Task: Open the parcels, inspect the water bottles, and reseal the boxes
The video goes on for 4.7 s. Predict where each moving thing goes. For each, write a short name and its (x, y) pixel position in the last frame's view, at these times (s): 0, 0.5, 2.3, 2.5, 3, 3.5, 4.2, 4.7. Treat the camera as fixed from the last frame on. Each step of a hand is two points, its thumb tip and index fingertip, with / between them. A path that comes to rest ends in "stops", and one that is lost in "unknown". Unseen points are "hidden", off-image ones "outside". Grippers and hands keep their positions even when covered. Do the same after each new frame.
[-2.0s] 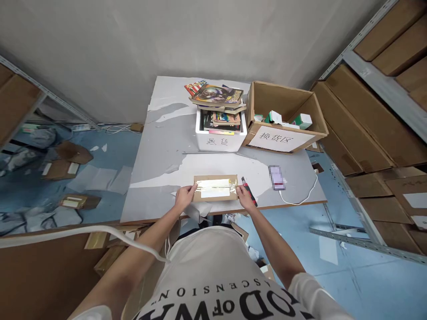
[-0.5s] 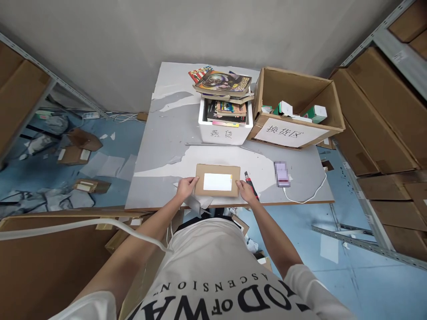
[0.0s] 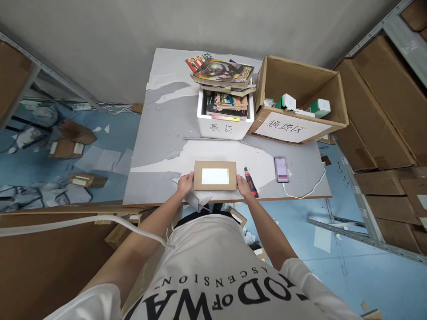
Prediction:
left hand: (194, 174)/(196, 179) (200, 191)/(199, 188) (200, 190)/(199, 179) (199, 185)/(200, 180) (197, 175)/(197, 181) (197, 185)/(197, 178) (199, 176)/(197, 180) (204, 183)/(196, 173)
right hand: (237, 177)/(234, 180) (231, 192)/(233, 182) (232, 189)/(233, 180) (232, 186)/(233, 180) (235, 179)/(237, 185) (238, 183)/(236, 178) (238, 177)/(239, 183) (248, 184)/(253, 179)

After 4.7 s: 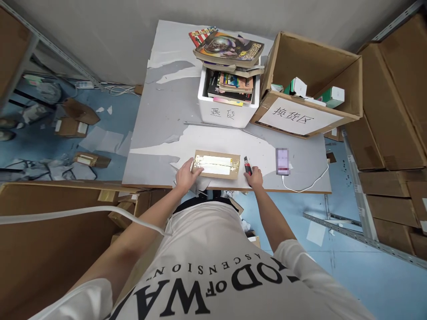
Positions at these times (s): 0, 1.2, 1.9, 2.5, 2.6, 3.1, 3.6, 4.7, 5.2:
small brown cardboard parcel: (217, 165) (213, 165) (216, 166) (217, 165) (217, 166) (217, 164) (218, 165) (219, 155) (219, 156)
red and black utility knife: (248, 169) (213, 161) (261, 177) (250, 180) (250, 180) (251, 180) (253, 188) (238, 139) (248, 157)
left hand: (201, 168)/(193, 158) (204, 177)/(210, 174) (211, 180)/(211, 171) (215, 180)/(214, 153) (215, 180)/(214, 153) (215, 178)/(214, 153) (215, 179)/(215, 153) (207, 171)/(204, 171) (206, 159)/(202, 158)
right hand: (246, 173)/(251, 168) (219, 169)/(206, 162) (262, 176)/(260, 165) (248, 181)/(249, 169) (249, 181)/(249, 169) (249, 185)/(248, 172) (253, 194)/(250, 181) (237, 136)/(238, 136) (247, 156)/(247, 156)

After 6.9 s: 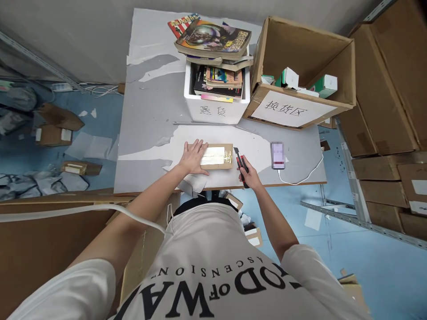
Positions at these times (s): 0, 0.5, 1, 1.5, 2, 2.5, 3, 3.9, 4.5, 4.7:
red and black utility knife: (241, 167) (241, 169) (245, 179) (252, 168) (244, 160) (244, 169) stops
left hand: (209, 174)/(208, 143) (209, 173)/(208, 145) (209, 171)/(208, 145) (211, 168)/(208, 146) (207, 171)/(211, 166) (208, 171)/(211, 166) (206, 174)/(211, 167) (186, 171)/(192, 148) (200, 167)/(200, 164) (195, 170)/(188, 150)
right hand: (240, 169)/(243, 156) (239, 169)/(242, 157) (242, 182)/(238, 168) (252, 174)/(255, 166) (243, 159)/(248, 148) (215, 147)/(216, 145) (218, 136)/(219, 130) (212, 182)/(210, 177) (219, 163)/(220, 162) (225, 167)/(227, 155)

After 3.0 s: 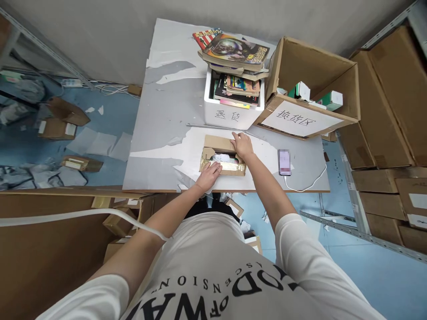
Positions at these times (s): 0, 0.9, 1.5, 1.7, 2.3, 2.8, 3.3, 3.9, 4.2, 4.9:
crumpled white packing paper: (222, 158) (222, 158) (222, 158) (222, 158) (218, 162) (220, 162) (222, 160) (207, 148) (159, 154) (165, 165)
left hand: (218, 175)/(222, 169) (199, 171)/(207, 149) (214, 168)/(213, 165) (209, 170)/(202, 151) (211, 169)/(215, 161) (215, 164)/(212, 161) (216, 161)/(216, 159) (199, 155)/(204, 147) (162, 162)/(162, 159) (203, 182)/(207, 167)
right hand: (232, 139)/(232, 134) (225, 183)/(222, 178) (232, 165)/(232, 164) (237, 169)/(239, 158) (225, 164)/(218, 158) (223, 172)/(219, 158) (225, 164)/(223, 160) (202, 151)/(203, 143) unknown

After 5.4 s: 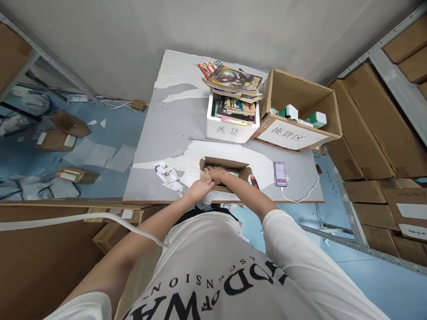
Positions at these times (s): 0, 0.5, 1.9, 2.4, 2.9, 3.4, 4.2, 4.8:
small brown cardboard parcel: (225, 174) (228, 171) (221, 149) (220, 145) stops
green and white product box: (225, 175) (220, 167) (232, 190) (231, 187) (227, 185) (229, 184) (228, 182) (223, 181)
pink water bottle: hidden hidden hidden hidden hidden hidden (227, 181) (238, 178)
left hand: (208, 188)/(211, 189) (211, 183)/(213, 185) (206, 165)/(210, 157) (228, 197)/(228, 176) (229, 193)/(226, 177) (228, 193)/(224, 177) (229, 190)/(227, 177) (229, 189)/(223, 175)
right hand: (213, 184)/(206, 173) (215, 176)/(209, 165) (230, 199)/(235, 189) (230, 200)/(230, 184) (230, 192)/(227, 185) (241, 188)/(233, 186) (227, 186)/(228, 177) (246, 185)/(241, 168)

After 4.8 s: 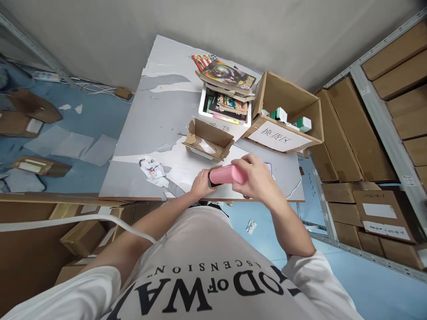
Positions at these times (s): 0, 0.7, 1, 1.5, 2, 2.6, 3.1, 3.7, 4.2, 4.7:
green and white product box: (212, 178) (247, 170) (247, 170) (247, 170) (247, 170) (247, 170) (247, 170) (247, 170) (247, 170) (244, 165)
pink water bottle: (228, 175) (216, 152) (219, 153) (226, 161) (230, 161) (232, 164) (231, 163) (230, 165) (232, 167) (275, 168)
left hand: (218, 187)/(213, 172) (228, 177)/(217, 159) (228, 179)/(214, 158) (227, 187)/(218, 166) (222, 185)/(219, 173) (216, 181)/(223, 177) (223, 186)/(226, 175) (227, 191)/(217, 174) (226, 194)/(220, 180) (237, 181)/(234, 161)
right hand: (235, 182)/(231, 165) (217, 175)/(216, 168) (242, 150)/(236, 140) (238, 142)/(236, 134) (243, 145)/(239, 131) (245, 144)/(238, 132) (250, 143)/(240, 131) (243, 147)/(241, 138) (251, 152)/(242, 139) (292, 167)/(298, 156)

